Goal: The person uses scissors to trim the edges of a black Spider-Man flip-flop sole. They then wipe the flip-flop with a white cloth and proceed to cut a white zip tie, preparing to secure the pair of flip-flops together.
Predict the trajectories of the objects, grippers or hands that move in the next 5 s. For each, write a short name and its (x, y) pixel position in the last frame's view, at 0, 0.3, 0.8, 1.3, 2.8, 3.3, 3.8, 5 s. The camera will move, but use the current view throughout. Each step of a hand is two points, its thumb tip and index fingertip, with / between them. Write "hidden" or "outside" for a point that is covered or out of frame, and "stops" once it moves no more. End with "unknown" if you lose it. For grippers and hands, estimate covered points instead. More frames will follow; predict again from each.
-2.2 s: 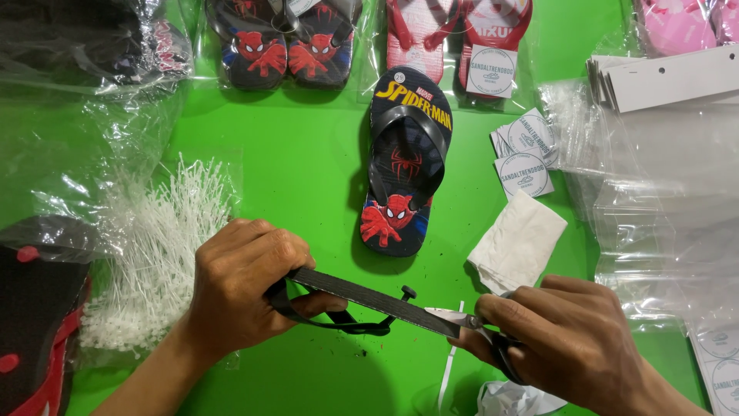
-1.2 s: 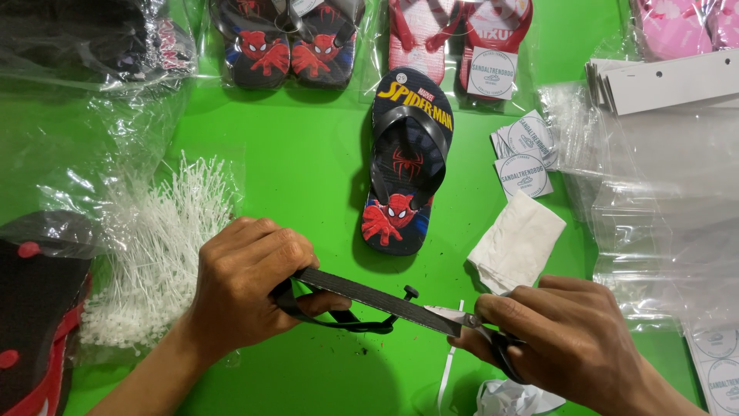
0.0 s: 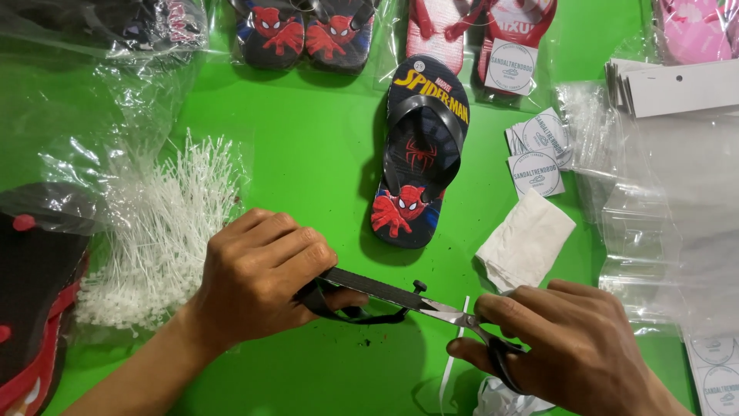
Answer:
black Spider-Man flip-flop: (360, 289) (354, 287) (350, 288) (346, 286) (344, 289) (341, 297) (337, 298) (337, 302)
left hand: (370, 293)/(319, 268) (365, 292)/(314, 267) (360, 291)/(318, 264) (355, 290)/(312, 267) (351, 296)/(313, 269) (349, 294)/(314, 273) (335, 269)/(310, 278) (323, 254)/(309, 284)

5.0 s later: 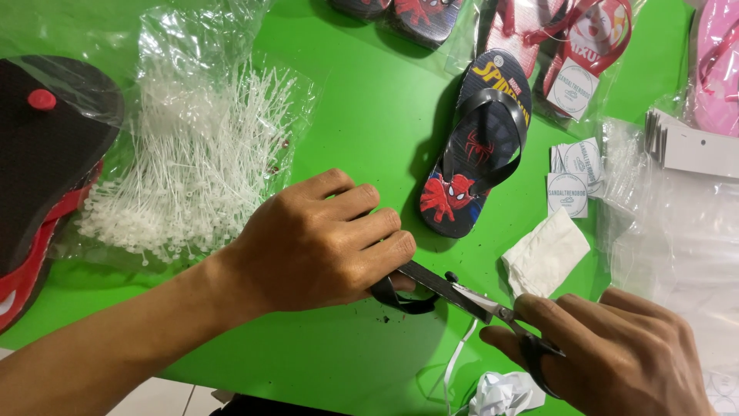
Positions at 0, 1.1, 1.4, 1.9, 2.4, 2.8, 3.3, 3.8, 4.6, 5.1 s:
black Spider-Man flip-flop: (409, 274) (413, 277) (411, 277) (409, 281) (408, 282) (403, 282) (403, 207) (395, 122) (440, 136) (440, 136)
black-handled scissors: (507, 315) (499, 312) (499, 312) (491, 310) (487, 307) (478, 314) (492, 341) (483, 309) (520, 327) (572, 268)
left hand: (405, 223)/(378, 250) (412, 225)/(379, 255) (410, 224)/(379, 253) (404, 222)/(379, 255) (409, 227)/(378, 256) (405, 222)/(380, 252) (413, 202)/(368, 169) (351, 119)/(331, 78) (482, 319)/(443, 318) (414, 167)/(404, 44)
right hand: (485, 335)/(522, 320) (475, 349)/(513, 322) (481, 340)/(514, 319) (475, 344)/(508, 317) (469, 348)/(503, 316) (464, 345)/(499, 330) (472, 361)/(497, 344) (491, 312)/(491, 303) (515, 306)/(521, 301) (561, 314)/(571, 254)

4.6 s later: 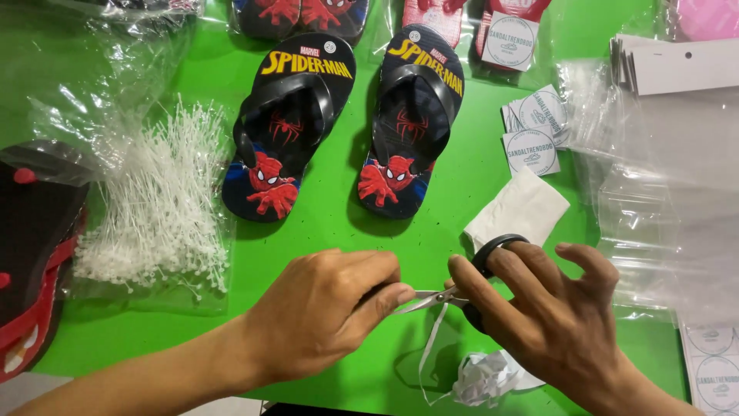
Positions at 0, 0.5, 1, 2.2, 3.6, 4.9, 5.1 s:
black Spider-Man flip-flop: (288, 127) (288, 127) (275, 122) (288, 137) (277, 197) stops
black Spider-Man flip-flop: (411, 122) (411, 122) (411, 122) (411, 122) (377, 85) (351, 120) (386, 99)
black-handled scissors: (453, 295) (539, 229) (529, 234) (523, 306) stops
white wiping cloth: (516, 211) (516, 211) (516, 211) (516, 211) (513, 105) (398, 259) (432, 248)
square white logo label: (530, 153) (530, 153) (530, 153) (530, 153) (530, 153) (446, 282) (450, 298)
left hand: (409, 292)/(377, 298) (341, 158)/(280, 49) (298, 105)/(270, 60) (360, 106)/(330, 64) (345, 0)/(357, 3) (337, 28)/(336, 48) (378, 13)/(377, 24)
right hand: (453, 275)/(457, 269) (544, 279)/(547, 213) (558, 268)/(549, 221) (536, 274)/(502, 198) (533, 104)/(531, 83) (420, 253)/(394, 240) (475, 176)/(463, 169)

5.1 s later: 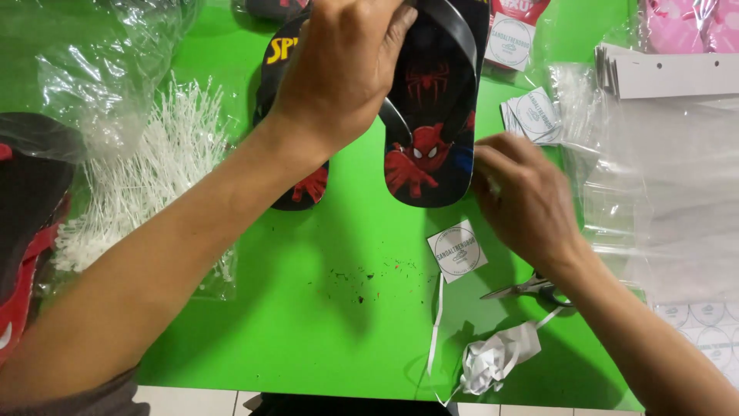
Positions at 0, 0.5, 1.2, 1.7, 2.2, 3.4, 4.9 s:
black Spider-Man flip-flop: (291, 116) (291, 116) (252, 114) (110, 117) (155, 109) (324, 124) (362, 145)
black Spider-Man flip-flop: (430, 83) (457, 120) (456, 136) stops
white wiping cloth: (444, 236) (539, 205) (385, 39) (289, 230) (258, 145) (448, 191) (541, 217)
left hand: outside/(405, 12) (434, 64)/(453, 68) (274, 34)/outside outside outside (357, 56)/(346, 59) (380, 139)/(381, 94)
right hand: (478, 169)/(467, 161) (561, 219)/(541, 197) (402, 36)/(383, 21) (305, 226)/(295, 235) (271, 148)/(260, 155) (480, 199)/(456, 182) (558, 237)/(539, 209)

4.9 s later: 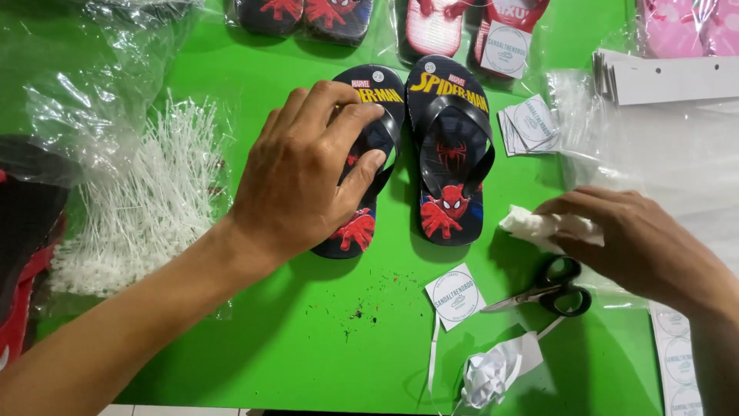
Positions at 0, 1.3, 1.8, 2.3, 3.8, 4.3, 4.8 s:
black Spider-Man flip-flop: (360, 159) (348, 150) (348, 150) (348, 150) (343, 153) (353, 154) (351, 153)
white wiping cloth: (543, 226) (485, 241) (506, 129) (491, 102) (379, 226) (351, 229) (430, 80)
left hand: (378, 156)/(378, 111) (446, 260)/(442, 110) (457, 259)/(458, 151) (457, 257)/(457, 150) (341, 226)/(344, 242) (349, 292)/(363, 130) (360, 264)/(363, 170)
right hand: (560, 247)/(541, 218) (502, 254)/(473, 242) (492, 135)/(481, 128) (485, 108)/(471, 102) (358, 239)/(364, 237) (378, 236)/(358, 227) (435, 79)/(435, 60)

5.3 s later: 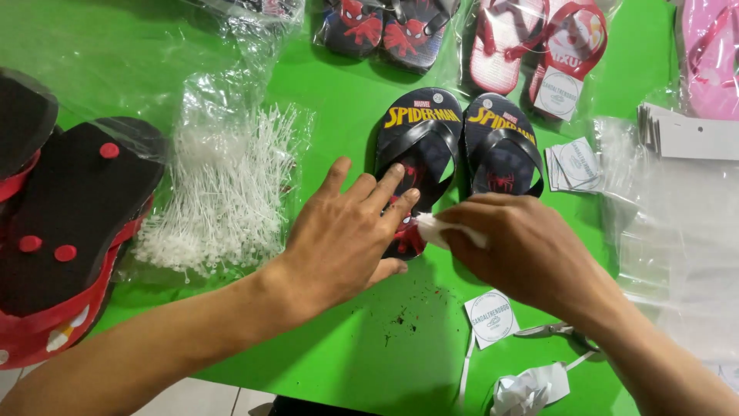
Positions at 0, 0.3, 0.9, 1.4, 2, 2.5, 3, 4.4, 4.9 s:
black Spider-Man flip-flop: (503, 176) (503, 176) (503, 176) (502, 181) (489, 175) (476, 175) stops
white wiping cloth: (441, 230) (397, 123) (548, 133) (582, 241) (580, 262) stops
left hand: (405, 271)/(415, 189) (384, 242)/(407, 210) (462, 223)/(481, 213) (486, 263)/(491, 202) (456, 265)/(474, 191) (408, 262)/(423, 175) (286, 112)/(298, 67) (299, 304)/(214, 215) (284, 299)/(205, 212)
right hand: (444, 236)/(432, 222) (412, 127)/(401, 119) (543, 136)/(540, 121) (577, 247)/(562, 228) (551, 234)/(557, 169) (503, 202)/(507, 145) (498, 225)/(506, 204) (312, 167)/(305, 169) (275, 195)/(276, 191)

